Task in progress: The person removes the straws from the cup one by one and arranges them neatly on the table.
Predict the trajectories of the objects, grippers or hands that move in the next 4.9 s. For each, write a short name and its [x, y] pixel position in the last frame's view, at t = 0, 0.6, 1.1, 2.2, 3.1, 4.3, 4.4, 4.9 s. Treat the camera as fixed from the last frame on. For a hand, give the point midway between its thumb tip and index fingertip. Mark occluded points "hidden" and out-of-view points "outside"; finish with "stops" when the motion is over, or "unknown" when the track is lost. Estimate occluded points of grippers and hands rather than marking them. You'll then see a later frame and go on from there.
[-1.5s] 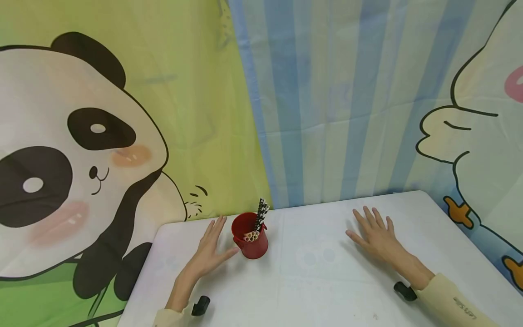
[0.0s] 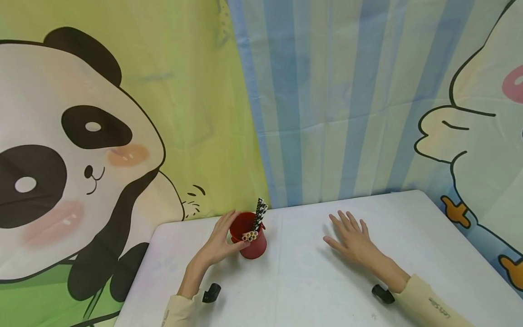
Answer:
right hand: [327, 229] [318, 229] [306, 232] [272, 242] [254, 234] [254, 233] stops

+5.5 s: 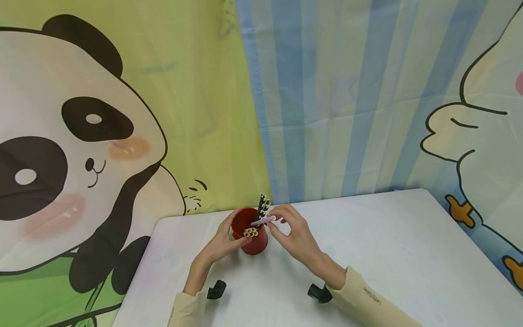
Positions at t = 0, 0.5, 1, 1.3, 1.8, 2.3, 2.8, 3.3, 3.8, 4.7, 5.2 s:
light purple straw: [263, 221] [270, 217] [278, 214] [285, 212] [298, 205] [305, 214] [301, 218] [312, 224] stops
right hand: [266, 223] [275, 218] [284, 215] [291, 213] [298, 210] [296, 214] [295, 220] [294, 223] stops

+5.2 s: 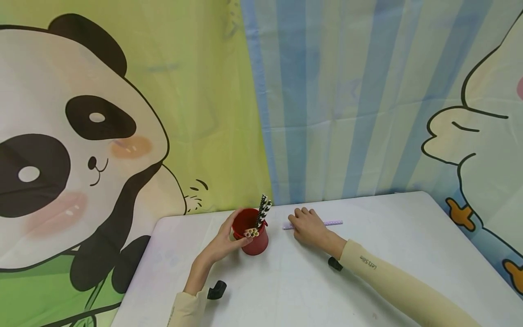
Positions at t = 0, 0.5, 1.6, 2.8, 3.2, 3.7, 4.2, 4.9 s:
right hand: [293, 225] [294, 225] [288, 226] [277, 230] [269, 235] [259, 238] [255, 237] [253, 237]

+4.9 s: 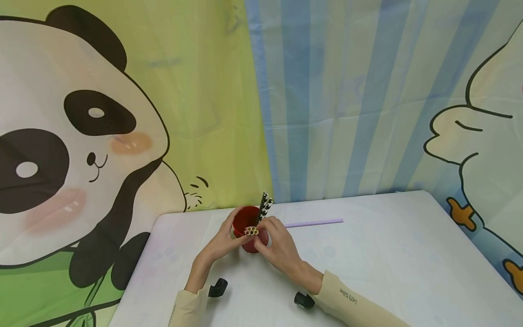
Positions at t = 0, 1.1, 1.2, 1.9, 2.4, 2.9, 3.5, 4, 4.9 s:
yellow patterned straw: [256, 231] [260, 228] [261, 227] [264, 225] [266, 224] [270, 222] [278, 219] [290, 215] [290, 228]
right hand: [254, 235] [259, 231] [259, 231] [263, 228] [267, 226] [272, 223] [279, 220] [288, 219] [287, 230]

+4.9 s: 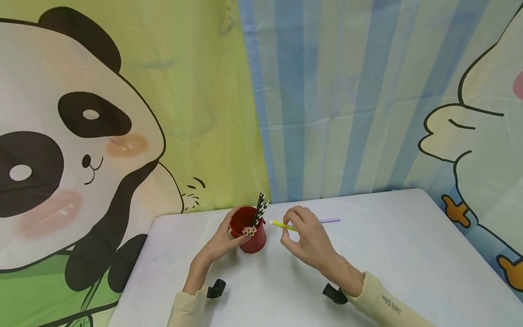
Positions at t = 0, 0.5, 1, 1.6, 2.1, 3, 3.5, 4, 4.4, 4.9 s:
yellow patterned straw: [287, 227] [294, 232] [304, 235] [312, 232] stops
right hand: [284, 230] [284, 233] [289, 236] [294, 232] [294, 231] [295, 231] [295, 232] [294, 232] [294, 233] [290, 231]

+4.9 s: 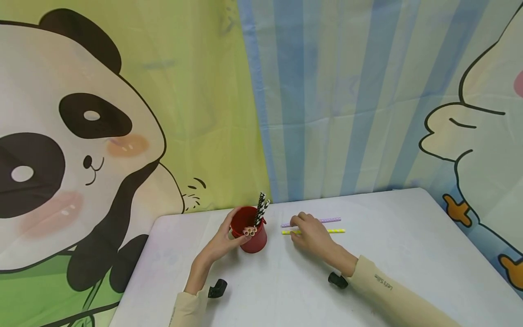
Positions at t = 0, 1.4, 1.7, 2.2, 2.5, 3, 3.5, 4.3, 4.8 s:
red and white striped straw: hidden hidden hidden [251, 229] [252, 229] [253, 229] [257, 226] [262, 222] [265, 219]
right hand: [291, 231] [261, 232] [257, 230] [254, 231] [253, 231] [253, 231] [257, 230] [266, 225] [270, 221]

